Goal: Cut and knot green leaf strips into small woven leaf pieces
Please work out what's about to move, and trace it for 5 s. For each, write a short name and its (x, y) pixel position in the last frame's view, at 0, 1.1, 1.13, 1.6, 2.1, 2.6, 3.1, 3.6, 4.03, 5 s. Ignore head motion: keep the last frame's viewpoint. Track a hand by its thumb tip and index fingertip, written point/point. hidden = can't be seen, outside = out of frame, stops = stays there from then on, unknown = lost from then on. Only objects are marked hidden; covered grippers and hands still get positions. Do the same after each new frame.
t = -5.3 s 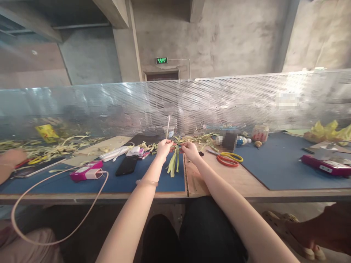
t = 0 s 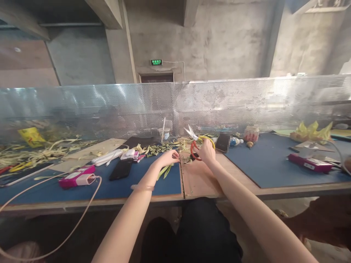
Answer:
bunch of knotted green leaf strips: (166, 169) (166, 170) (166, 170) (168, 165) (168, 164) (167, 162) (183, 164) (194, 169) (198, 171) (193, 171)
scissors with red and yellow handles: (197, 142) (198, 148) (198, 148) (198, 148) (197, 148) (192, 152) (195, 143) (197, 143) (196, 144) (194, 151)
left hand: (180, 157)/(180, 156) (176, 155)/(176, 154) (176, 155)/(176, 153) (175, 150)/(173, 150) (175, 149)/(173, 149) (172, 144)/(169, 146) (184, 147)/(182, 148) (183, 146)/(186, 152) (186, 152)/(186, 158) (186, 159)/(183, 158)
right hand: (195, 146)/(202, 141) (195, 151)/(200, 145) (195, 151)/(200, 145) (195, 152)/(201, 145) (195, 152)/(200, 145) (190, 156)/(193, 149) (187, 147)/(193, 144) (189, 148)/(193, 145) (188, 150)/(192, 147) (190, 148)/(192, 153)

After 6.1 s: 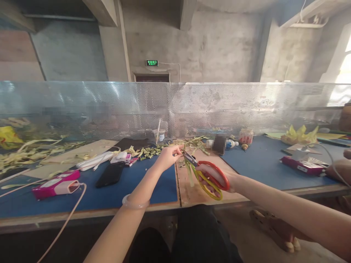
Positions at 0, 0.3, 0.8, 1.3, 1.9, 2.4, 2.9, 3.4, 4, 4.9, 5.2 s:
bunch of knotted green leaf strips: (190, 168) (190, 169) (188, 171) (187, 172) (187, 172) (186, 172) (185, 171) (185, 171) (184, 172) (184, 171) (186, 168)

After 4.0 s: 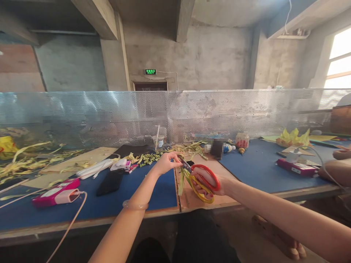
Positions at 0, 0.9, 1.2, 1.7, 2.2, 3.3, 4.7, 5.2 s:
scissors with red and yellow handles: (198, 177) (199, 177) (202, 177) (218, 167) (219, 161) (201, 158) stops
left hand: (182, 165)/(179, 166) (183, 166)/(180, 166) (177, 156)/(175, 158) (163, 162)/(161, 164) unknown
right hand: (192, 176)/(200, 184) (192, 176)/(199, 184) (195, 173)/(200, 184) (212, 161)/(214, 175) (213, 154)/(213, 166) (199, 158)/(203, 160) stops

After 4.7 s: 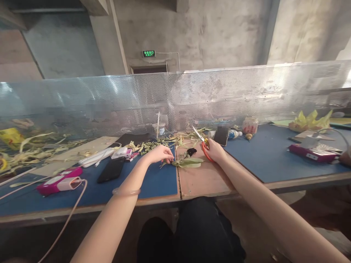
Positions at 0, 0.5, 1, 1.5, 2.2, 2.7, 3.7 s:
scissors with red and yellow handles: (205, 145) (205, 145) (204, 144) (204, 145) (183, 145) (187, 146) (187, 147)
left hand: (175, 158)/(173, 160) (174, 158)/(174, 158) (177, 159)/(175, 158) (179, 161)/(176, 157) (175, 151)/(177, 149) (175, 148)/(176, 151) (176, 151)/(174, 151)
right hand: (202, 145)/(206, 147) (202, 146)/(206, 148) (201, 146)/(206, 148) (202, 146)/(206, 148) (181, 147)/(184, 149) (181, 154)/(183, 154) (181, 152)/(185, 153)

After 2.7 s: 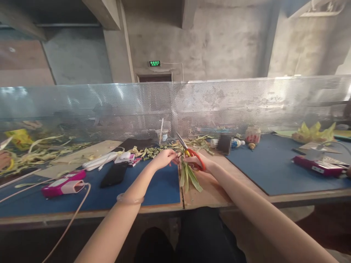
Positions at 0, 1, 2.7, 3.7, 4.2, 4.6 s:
scissors with red and yellow handles: (191, 153) (191, 154) (198, 170) stops
left hand: (179, 154)/(180, 158) (180, 158)/(177, 158) (181, 160)/(176, 159) (184, 160)/(177, 160) stops
right hand: (184, 161)/(187, 161) (185, 160)/(189, 160) (190, 166)/(199, 174) (188, 164)/(195, 174) (187, 166)/(196, 175) (188, 165)/(198, 177)

